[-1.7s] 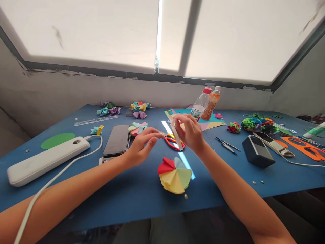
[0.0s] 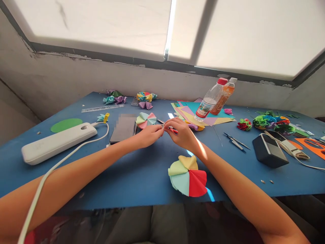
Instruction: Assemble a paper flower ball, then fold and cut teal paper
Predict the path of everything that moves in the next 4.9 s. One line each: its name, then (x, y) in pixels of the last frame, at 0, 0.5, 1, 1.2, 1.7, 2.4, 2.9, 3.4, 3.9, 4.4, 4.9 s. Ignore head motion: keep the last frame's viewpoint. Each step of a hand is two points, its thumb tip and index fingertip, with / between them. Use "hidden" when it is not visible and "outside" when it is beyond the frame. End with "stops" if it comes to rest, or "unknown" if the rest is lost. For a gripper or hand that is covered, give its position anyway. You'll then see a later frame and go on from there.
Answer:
white tape roll: (164, 129) (162, 130) (163, 133) (154, 122) (141, 119) (122, 114) stops
pastel pink, green and blue paper flower: (146, 121) (146, 121) (146, 121) (146, 121) (146, 121) (147, 122) (148, 115) (157, 120) (160, 125) (164, 132) (165, 137)
left hand: (164, 130)/(160, 136) (167, 126)/(160, 131) (170, 120)/(158, 129) (161, 109)/(149, 120) (129, 105)/(128, 109) (150, 122)/(150, 116) (152, 116)/(148, 106) (159, 122)/(151, 117) (166, 128)/(159, 116) (166, 128)/(158, 120) (167, 127)/(164, 119)
right hand: (166, 129)/(164, 131) (172, 124)/(169, 126) (170, 122)/(169, 124) (169, 123)/(168, 126) (166, 125)/(166, 125) (162, 129)/(164, 130) (162, 129)/(161, 129) (163, 127)/(164, 128) (165, 123)/(166, 124) (166, 125)/(166, 126) (165, 125)/(167, 124)

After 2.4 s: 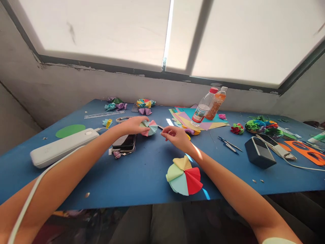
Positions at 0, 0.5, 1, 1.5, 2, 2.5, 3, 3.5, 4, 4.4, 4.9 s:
pastel pink, green and blue paper flower: (149, 127) (151, 121) (157, 125) (159, 130) (162, 135) (162, 138) (160, 139) (158, 140) stops
left hand: (150, 127)/(150, 121) (152, 122)/(148, 112) (158, 127)/(151, 123) (165, 132)/(158, 121) (164, 133)/(158, 125) (166, 131)/(163, 125) (165, 132)/(166, 128) (161, 135)/(166, 130) (159, 137)/(160, 133) stops
right hand: (161, 134)/(163, 135) (161, 133)/(160, 133) (162, 132)/(163, 133) (164, 128)/(165, 129) (165, 130)/(164, 131) (164, 130)/(166, 129) (166, 131)/(167, 132) (167, 131)/(165, 133) (165, 129)/(165, 129) (163, 137)/(165, 135) (162, 137)/(163, 134)

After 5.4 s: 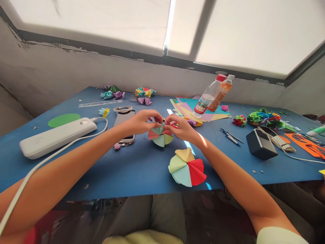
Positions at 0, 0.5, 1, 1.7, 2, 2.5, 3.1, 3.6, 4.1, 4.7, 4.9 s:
pastel pink, green and blue paper flower: (160, 134) (163, 133) (165, 133) (163, 124) (165, 124) stops
left hand: (162, 125)/(163, 125) (163, 128)/(165, 121) (164, 131)/(168, 123) (165, 122)/(164, 122) (166, 120)/(168, 121) stops
right hand: (164, 127)/(166, 127) (165, 123)/(167, 124) (167, 122)/(169, 124) (170, 120)/(169, 121) (169, 120)/(167, 121) stops

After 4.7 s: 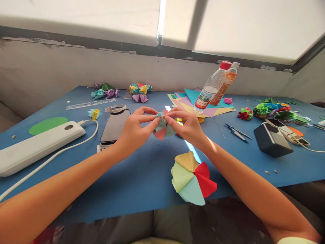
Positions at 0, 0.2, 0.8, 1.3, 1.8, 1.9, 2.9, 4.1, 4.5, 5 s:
pastel pink, green and blue paper flower: (163, 125) (162, 124) (161, 125) (161, 124) (161, 124) (162, 124) (165, 128) (163, 117) (162, 112) (160, 111)
left hand: (161, 119)/(166, 119) (160, 119)/(164, 120) (160, 118)/(164, 121) (160, 118)/(164, 120) (161, 118)/(164, 124) (161, 118)/(164, 123) (163, 121)/(164, 122) (157, 116)/(157, 120) (160, 118)/(160, 118) (159, 119)/(157, 116)
right hand: (165, 118)/(162, 121) (164, 118)/(161, 120) (162, 120)/(162, 120) (163, 119)/(161, 120) (163, 119)/(162, 122) (163, 119)/(162, 122) (165, 114)/(168, 104) (165, 117)/(167, 108) (163, 121)/(160, 118) (164, 121)/(158, 117)

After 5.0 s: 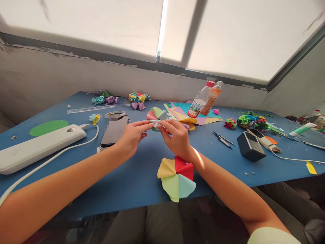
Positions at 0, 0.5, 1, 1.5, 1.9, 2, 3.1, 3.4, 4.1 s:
pastel pink, green and blue paper flower: (157, 119) (142, 120) (142, 120) (156, 122) (156, 124) (156, 124) (159, 113) stops
left hand: (156, 125)/(154, 123) (153, 126)/(151, 130) (135, 114)/(138, 113) (148, 128)/(153, 130) (149, 127)/(154, 130) (147, 126)/(152, 129) (155, 123)/(154, 125) (154, 120)/(153, 122) (154, 119)/(155, 123)
right hand: (160, 127)/(155, 123) (155, 131)/(152, 130) (155, 133)/(153, 131) (162, 125)/(163, 122) (160, 127)/(164, 124) (161, 128)/(164, 126) (168, 116)/(169, 119) stops

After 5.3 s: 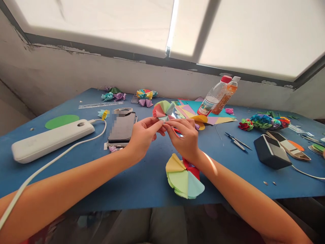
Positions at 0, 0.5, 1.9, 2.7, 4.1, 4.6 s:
pastel pink, green and blue paper flower: (164, 113) (164, 111) (166, 114) (166, 114) (165, 126) (170, 132)
left hand: (165, 122)/(165, 127) (167, 124)/(168, 126) (166, 127)/(166, 129) (167, 127)/(168, 130) (165, 127)/(164, 131) (164, 132)/(161, 136)
right hand: (167, 125)/(164, 126) (168, 124)/(166, 129) (168, 125)/(167, 130) (168, 125)/(167, 131) (193, 113)/(197, 116) (198, 110)/(198, 117)

